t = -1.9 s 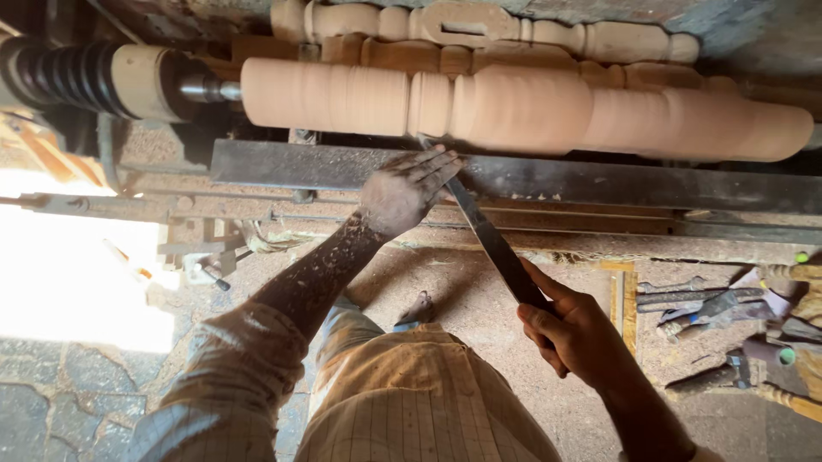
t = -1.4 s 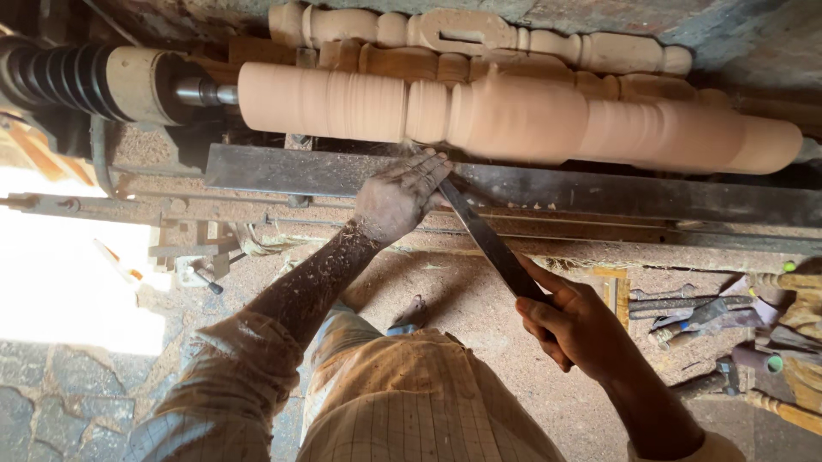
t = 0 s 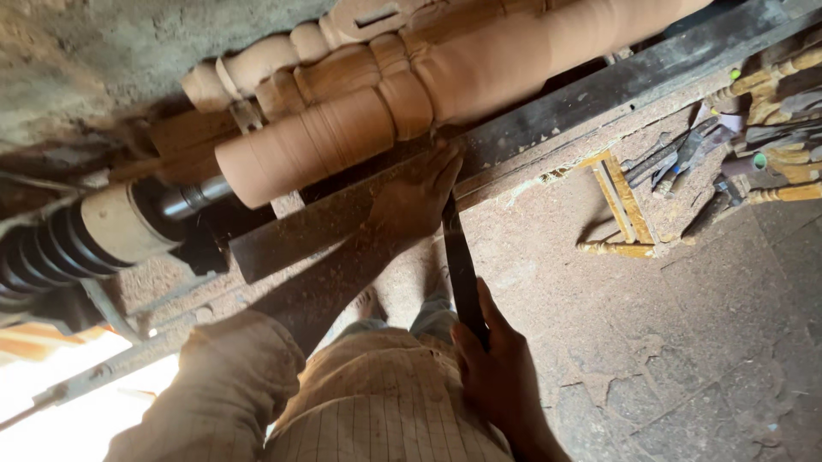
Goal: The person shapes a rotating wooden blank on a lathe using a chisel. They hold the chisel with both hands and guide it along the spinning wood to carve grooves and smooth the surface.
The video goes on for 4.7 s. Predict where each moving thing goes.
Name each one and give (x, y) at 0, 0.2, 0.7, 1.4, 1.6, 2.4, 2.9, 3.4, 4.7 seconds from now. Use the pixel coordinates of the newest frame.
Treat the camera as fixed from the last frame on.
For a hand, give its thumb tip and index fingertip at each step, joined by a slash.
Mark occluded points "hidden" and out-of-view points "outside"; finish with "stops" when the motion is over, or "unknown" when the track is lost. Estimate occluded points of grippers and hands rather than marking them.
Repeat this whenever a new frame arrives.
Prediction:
long dark metal chisel: (461, 267) (457, 266) (440, 266) (434, 264) (436, 260) (483, 258) (504, 240) (490, 244) (427, 291)
left hand: (447, 186)/(458, 154) (454, 192)/(455, 160) (439, 191)/(449, 158) (437, 193)/(449, 153) (449, 192)/(450, 155) (445, 206)/(458, 163) (359, 441)/(353, 437) (357, 377)/(338, 368) (400, 226)/(416, 191)
right hand: (455, 328)/(480, 279) (454, 328)/(480, 282) (428, 330)/(461, 283) (417, 325)/(453, 278) (420, 325)/(455, 276) (500, 329)/(509, 270) (544, 300)/(528, 250) (531, 304)/(519, 254) (430, 361)/(453, 312)

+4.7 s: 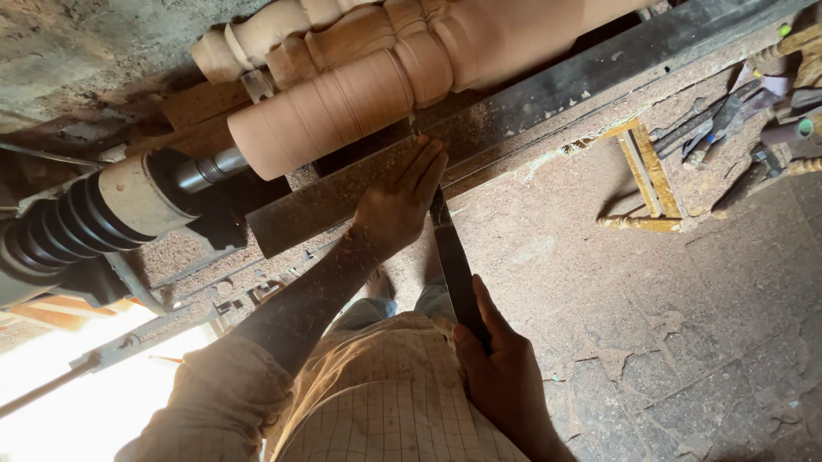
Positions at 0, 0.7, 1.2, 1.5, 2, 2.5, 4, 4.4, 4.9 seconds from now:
long dark metal chisel: (452, 257) (444, 255) (443, 253) (443, 258) (447, 255) (507, 239) (470, 228) (449, 239) (450, 241)
left hand: (423, 189)/(441, 151) (427, 181)/(438, 146) (435, 178)/(440, 145) (429, 176)/(440, 142) (429, 196)/(447, 155) (473, 178)/(474, 147) (410, 178)/(433, 146) stops
right hand: (456, 326)/(479, 278) (442, 325)/(472, 279) (438, 322)/(468, 274) (447, 327)/(464, 272) (452, 324)/(469, 268) (534, 285)/(537, 234) (503, 307)/(503, 239) (459, 318)/(479, 259) (462, 321)/(479, 253)

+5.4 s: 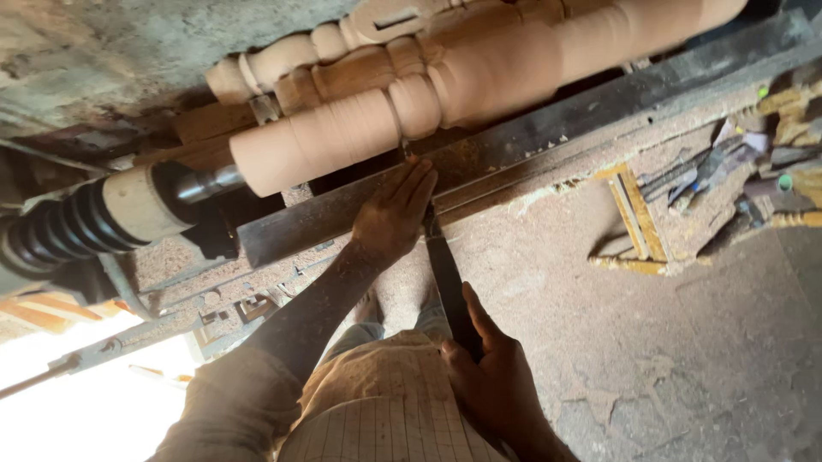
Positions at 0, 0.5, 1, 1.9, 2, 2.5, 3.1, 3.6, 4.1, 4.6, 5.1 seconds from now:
long dark metal chisel: (443, 266) (447, 285) (366, 325) (363, 314) (362, 311) (369, 312) (383, 303) (386, 304) (376, 309) (389, 304) (379, 311)
left hand: (424, 195)/(432, 167) (426, 215)/(431, 188) (340, 244)/(344, 225) (337, 225)/(354, 209) (337, 235)/(351, 216) (337, 236)/(355, 211) (355, 231)/(359, 209) (354, 232)/(360, 212) (346, 225)/(358, 203) stops
right hand: (446, 344)/(470, 288) (451, 364)/(475, 302) (369, 408)/(400, 339) (360, 404)/(391, 334) (358, 406)/(392, 337) (364, 400)/(395, 328) (385, 388)/(414, 324) (392, 388)/(418, 323) (378, 391)/(406, 325) (397, 388)/(422, 321) (388, 396)/(410, 334)

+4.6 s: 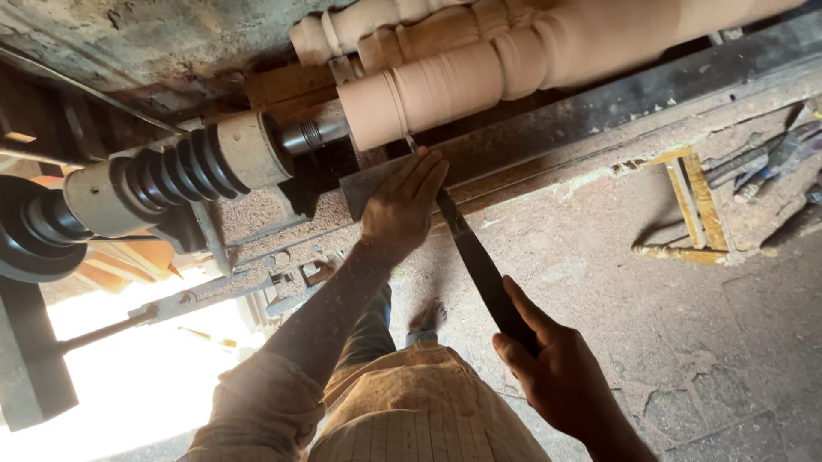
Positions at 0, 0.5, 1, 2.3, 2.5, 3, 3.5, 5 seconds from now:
long dark metal chisel: (475, 258) (463, 265) (472, 258) (508, 241) (532, 229) (511, 241) (510, 245) (467, 265)
left hand: (430, 181)/(441, 162) (431, 181)/(440, 161) (433, 184)/(445, 160) (453, 173)/(461, 159) (455, 165)/(459, 155) (453, 173)/(460, 166) (453, 173)/(461, 166) (430, 186)/(443, 164)
right hand: (490, 337)/(508, 277) (478, 345)/(492, 290) (483, 333)/(499, 274) (535, 317)/(546, 259) (559, 290)/(565, 236) (540, 311)/(550, 257) (537, 313)/(548, 262) (474, 337)/(497, 283)

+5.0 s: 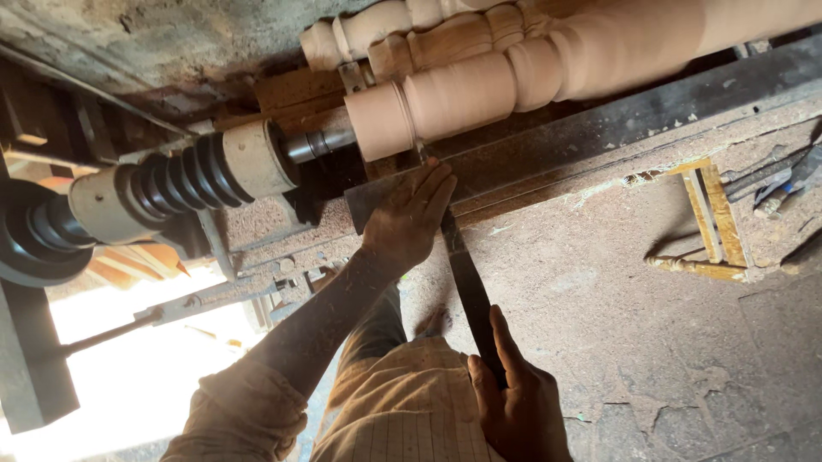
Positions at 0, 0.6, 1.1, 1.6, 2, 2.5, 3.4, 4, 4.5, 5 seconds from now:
long dark metal chisel: (467, 282) (453, 288) (453, 284) (512, 267) (527, 241) (534, 226) (423, 296) (416, 292) (415, 289) (410, 284)
left hand: (433, 200)/(447, 177) (425, 208)/(447, 180) (429, 212)/(447, 175) (469, 204)/(478, 178) (460, 186)/(479, 159) (452, 172)/(468, 141) (418, 203)/(429, 171) (425, 201)/(431, 171) (426, 200)/(436, 165) (432, 199)/(436, 156)
right hand: (472, 358)/(499, 302) (452, 377)/(483, 306) (441, 369)/(477, 306) (537, 347)/(548, 291) (565, 312)/(565, 263) (570, 283)/(556, 230) (412, 363)/(442, 311) (395, 360)/(433, 310) (391, 353)/(429, 304) (383, 344)/(422, 297)

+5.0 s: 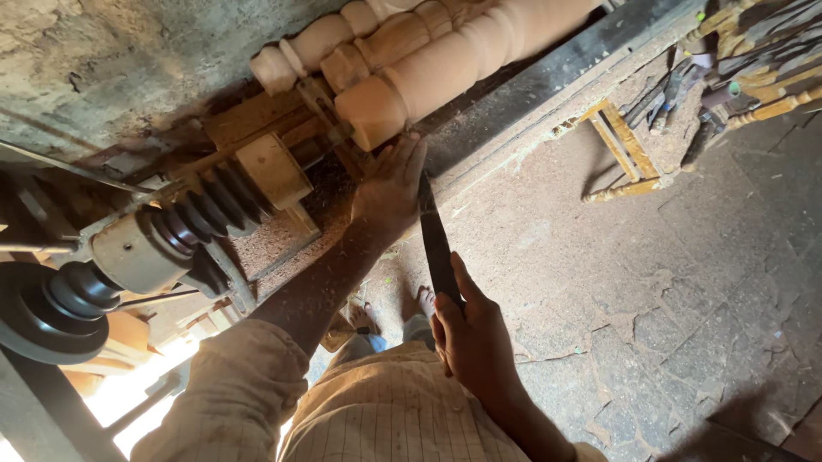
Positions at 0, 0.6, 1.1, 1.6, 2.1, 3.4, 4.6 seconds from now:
long dark metal chisel: (437, 249) (456, 244) (486, 233) (509, 191) (505, 188) (478, 232) (473, 209)
left hand: (427, 173)/(421, 134) (425, 181)/(428, 135) (441, 181)/(448, 145) (440, 161)/(444, 131) (431, 158)/(434, 130) (424, 186)/(428, 166) (421, 176)/(412, 158)
right hand: (440, 301)/(453, 254) (468, 292)/(477, 246) (516, 289)/(510, 238) (550, 232)/(535, 189) (552, 226)/(527, 184) (524, 294)/(516, 238) (525, 250)/(511, 207)

